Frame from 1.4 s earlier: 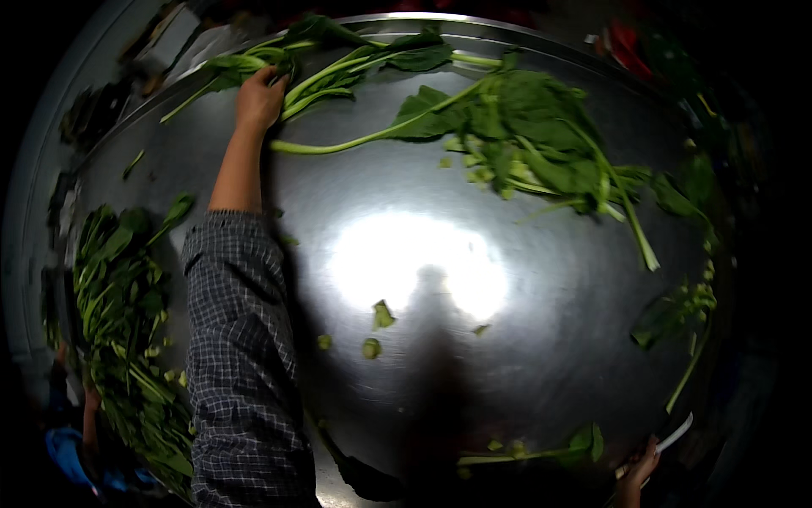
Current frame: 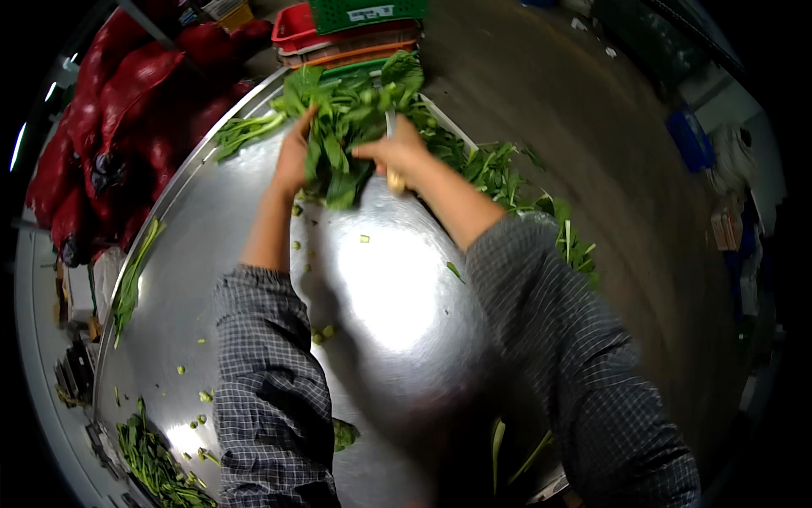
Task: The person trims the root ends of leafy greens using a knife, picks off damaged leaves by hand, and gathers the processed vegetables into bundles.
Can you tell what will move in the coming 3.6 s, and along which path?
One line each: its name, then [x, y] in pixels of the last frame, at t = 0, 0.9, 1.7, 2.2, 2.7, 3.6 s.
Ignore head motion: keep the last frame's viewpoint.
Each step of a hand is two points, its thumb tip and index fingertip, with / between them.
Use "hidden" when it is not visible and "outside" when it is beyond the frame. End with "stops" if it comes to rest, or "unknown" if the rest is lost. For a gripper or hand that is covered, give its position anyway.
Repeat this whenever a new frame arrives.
small knife: [392, 150] [604, 354] [584, 430] [509, 471] [512, 484] hidden
pile of loose green leaves: [348, 127] [542, 304] [542, 304] [542, 304] [542, 304] hidden
green leaf with thin stalk: [343, 434] [351, 394] [456, 269] [444, 277] [444, 277] hidden
broad leaf with long stalk: [497, 455] [497, 455] [548, 349] hidden hidden hidden
left hand: [333, 139]/[313, 104] [372, 396]/[347, 385] [501, 332]/[524, 303] [574, 434]/[585, 418] [580, 425]/[571, 413] [651, 272]/[643, 265]
right hand: [353, 155]/[387, 127] [588, 380]/[586, 370] [571, 465]/[578, 441] [517, 493]/[521, 460] [602, 464]/[598, 451] [655, 420]/[648, 421]

